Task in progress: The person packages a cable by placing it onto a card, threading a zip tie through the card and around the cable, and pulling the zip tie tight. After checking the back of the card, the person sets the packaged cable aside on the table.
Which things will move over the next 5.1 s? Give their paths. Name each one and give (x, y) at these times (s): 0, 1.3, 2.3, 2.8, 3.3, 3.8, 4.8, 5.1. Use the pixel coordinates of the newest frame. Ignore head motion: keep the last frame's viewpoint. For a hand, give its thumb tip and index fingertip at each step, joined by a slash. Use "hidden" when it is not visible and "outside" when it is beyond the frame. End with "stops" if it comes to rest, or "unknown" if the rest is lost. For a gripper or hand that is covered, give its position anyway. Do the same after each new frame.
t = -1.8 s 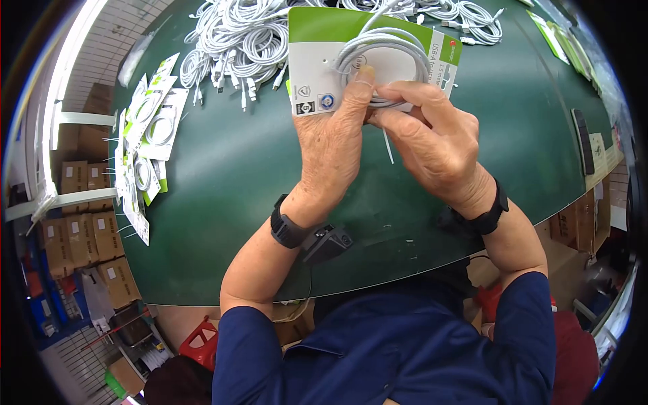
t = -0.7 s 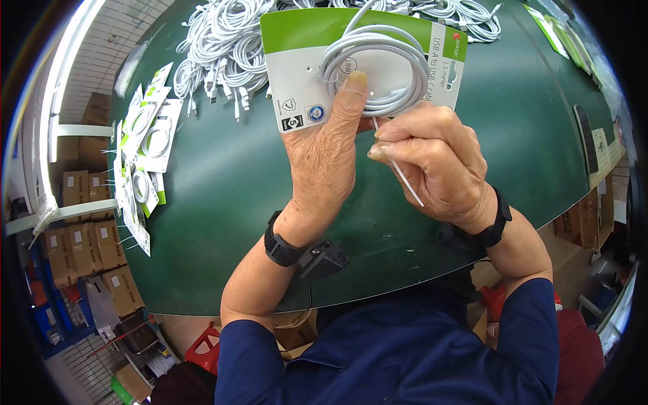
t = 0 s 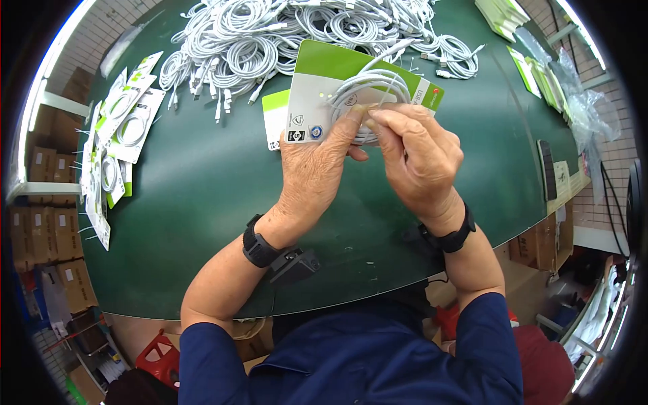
green and white packaging card: (359, 96) (350, 87) (353, 92) (357, 97) (371, 98) (397, 123) (441, 171) (402, 125)
coiled white USB cable: (371, 101) (363, 98) (369, 102) (365, 105) (374, 109) (401, 138) (457, 209) (407, 148)
white zip tie: hidden (362, 150) (362, 147) (358, 145) (366, 145) (385, 174) hidden hidden
left hand: (358, 112)/(356, 103) (348, 103)/(342, 89) (356, 113)/(356, 105) (350, 113)/(350, 102) (357, 112)/(352, 93) (384, 134)/(381, 110) (430, 209)/(427, 189) (389, 142)/(387, 119)
right hand: (376, 124)/(378, 111) (376, 151)/(371, 145) (372, 139)/(368, 130) (371, 140)/(368, 130) (478, 76)/(477, 68) (411, 157)/(395, 138) (399, 98)/(391, 104) (404, 163)/(395, 147)

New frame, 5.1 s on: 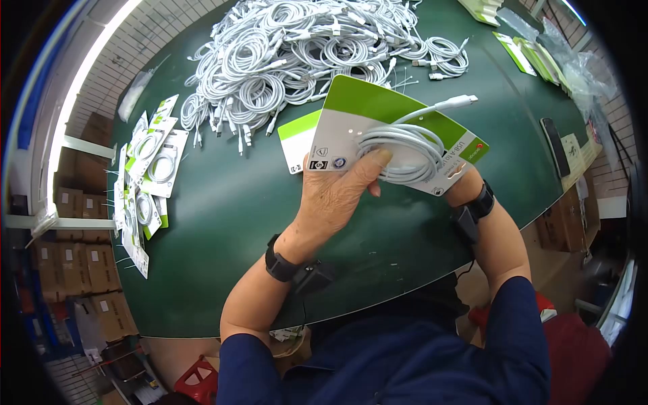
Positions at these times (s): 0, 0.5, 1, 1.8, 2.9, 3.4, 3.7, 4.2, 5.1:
green and white packaging card: (393, 135) (391, 137) (386, 141) (381, 178) (352, 134) (356, 140) (363, 134) (356, 162) (353, 167)
coiled white USB cable: (401, 153) (397, 148) (392, 147) (375, 187) (347, 128) (347, 129) (357, 133) (350, 173) (352, 174)
left hand: (383, 151)/(380, 132) (389, 156)/(380, 131) (392, 170)/(381, 143) (374, 187)/(364, 179) (330, 137)/(336, 128) (328, 135)/(336, 130) (305, 127)/(278, 103) (337, 179)/(339, 142) (332, 179)/(336, 168)
right hand: (413, 168)/(402, 155) (410, 173)/(398, 152) (384, 175)/(372, 133) (370, 161)/(370, 162) (388, 117)/(386, 104) (387, 122)/(381, 108) (398, 121)/(391, 100) (380, 156)/(373, 134) (369, 165)/(370, 152)

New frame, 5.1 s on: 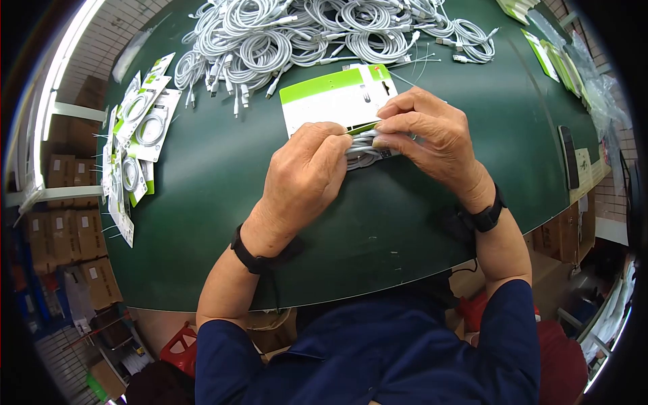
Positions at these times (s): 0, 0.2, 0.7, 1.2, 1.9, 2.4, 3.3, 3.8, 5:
green and white packaging card: (364, 142) (360, 144) (361, 144) (374, 156) (386, 159) (396, 168) (404, 166) (398, 169) (405, 171)
coiled white USB cable: (362, 150) (360, 152) (359, 155) (370, 162) (382, 169) (392, 176) (401, 176) stops
white zip tie: hidden hidden hidden (359, 133) (376, 138) (386, 143) (395, 140) (390, 140) (394, 144)
white zip tie: (407, 82) (407, 82) (407, 82) (412, 85) (421, 91) (429, 121) (411, 115) (405, 119) (411, 82)
left hand: (337, 152)/(345, 141) (334, 155)/(342, 145) (336, 156)/(342, 144) (346, 165)/(351, 156) (357, 169)/(366, 161) (364, 177)/(377, 168) (381, 176)/(387, 168) (378, 184)/(385, 174) (380, 179)/(387, 173)
right hand: (382, 141)/(386, 127) (381, 145)/(385, 132) (380, 146)/(385, 135) (425, 89)/(428, 78) (430, 99)/(431, 93) (423, 96)/(406, 90) (404, 112)/(405, 114) (400, 118)/(402, 122) (411, 92)/(399, 93)

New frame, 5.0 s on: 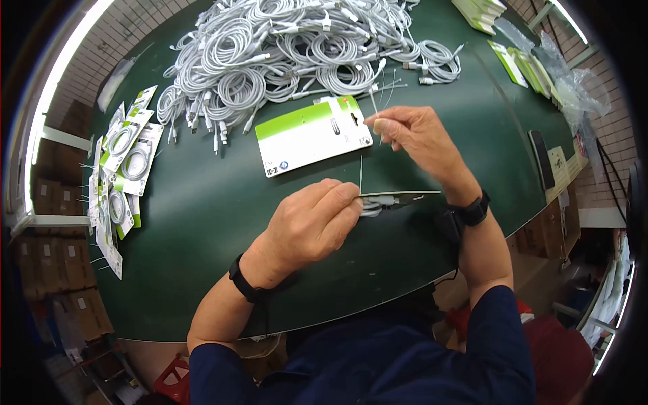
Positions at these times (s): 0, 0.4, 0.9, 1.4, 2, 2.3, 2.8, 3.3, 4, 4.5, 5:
green and white packaging card: (373, 198) (375, 196) (375, 196) (376, 196) (374, 195) (373, 198) (374, 202) (363, 204) (351, 206) (355, 213) (355, 213)
coiled white USB cable: (370, 207) (369, 205) (370, 204) (370, 204) (371, 206) (371, 208) (372, 213) (352, 209) stops
white zip tie: (377, 111) (370, 138) (361, 156) (358, 160) (370, 214) (367, 213) (372, 222) (347, 159) (335, 166) (346, 163) (339, 166)
left hand: (351, 208)/(356, 202) (347, 205)/(357, 200) (348, 204)/(355, 201) (349, 204)/(357, 200) (352, 211)/(356, 202) (352, 210)/(356, 204) (351, 215)/(357, 212) (338, 197)/(342, 186) (332, 190)/(337, 178) (334, 198)/(337, 189) (335, 196)/(337, 186)
right hand: (377, 122)/(367, 123) (368, 134)/(364, 137) (361, 148)/(358, 153) (356, 163)/(354, 165) (358, 174)/(353, 183) (362, 166)/(354, 176) (363, 191)/(350, 189) (386, 142)/(375, 122) (354, 189)/(343, 167) (347, 174)/(347, 168) (341, 170)/(343, 164)

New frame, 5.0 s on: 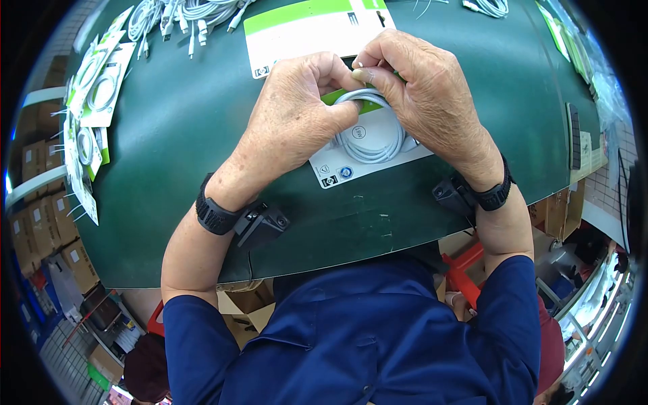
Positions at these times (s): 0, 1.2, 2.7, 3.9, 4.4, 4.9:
green and white packaging card: (373, 134) (372, 135) (348, 120) (355, 121) (382, 101) (390, 110)
coiled white USB cable: (369, 127) (369, 128) (342, 118) (346, 120) (355, 113) (363, 122)
white zip tie: (359, 67) (370, 57) (360, 93) (349, 93) (344, 80) (357, 96)
left hand: (348, 107)/(351, 95) (352, 110)/(354, 96) (313, 95)/(337, 81) (320, 97)/(337, 87) (318, 90)/(343, 70) (323, 104)/(350, 81)
right hand: (362, 72)/(366, 65) (366, 66)/(359, 53) (379, 108)/(383, 112) (367, 121)/(357, 112) (411, 61)/(396, 15) (405, 147)/(371, 58)

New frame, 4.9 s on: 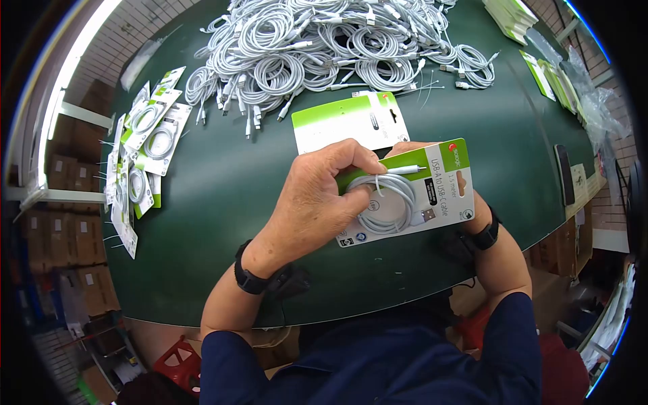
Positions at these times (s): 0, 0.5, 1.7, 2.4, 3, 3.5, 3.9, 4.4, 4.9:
green and white packaging card: (399, 194) (402, 200) (402, 203) (376, 142) (372, 147) (377, 144) (389, 141) (397, 137) (398, 139)
coiled white USB cable: (382, 204) (386, 208) (396, 209) (364, 162) (367, 165) (372, 167) (379, 159) (390, 149) (392, 150)
left hand: (356, 191)/(374, 176) (363, 198)/(382, 181) (376, 205)/(391, 188) (352, 148)/(345, 126) (361, 153)/(364, 130) (373, 149)/(373, 126) (360, 154)/(361, 136) (380, 193)/(390, 154) (368, 184)/(383, 167)
right hand: (412, 219)/(387, 153) (394, 185)/(401, 171) (399, 173)/(398, 166) (388, 164)/(380, 135) (386, 164)/(377, 136) (387, 150)/(381, 128) (393, 143)/(391, 125) (409, 126)/(402, 113) (410, 129)/(403, 115)

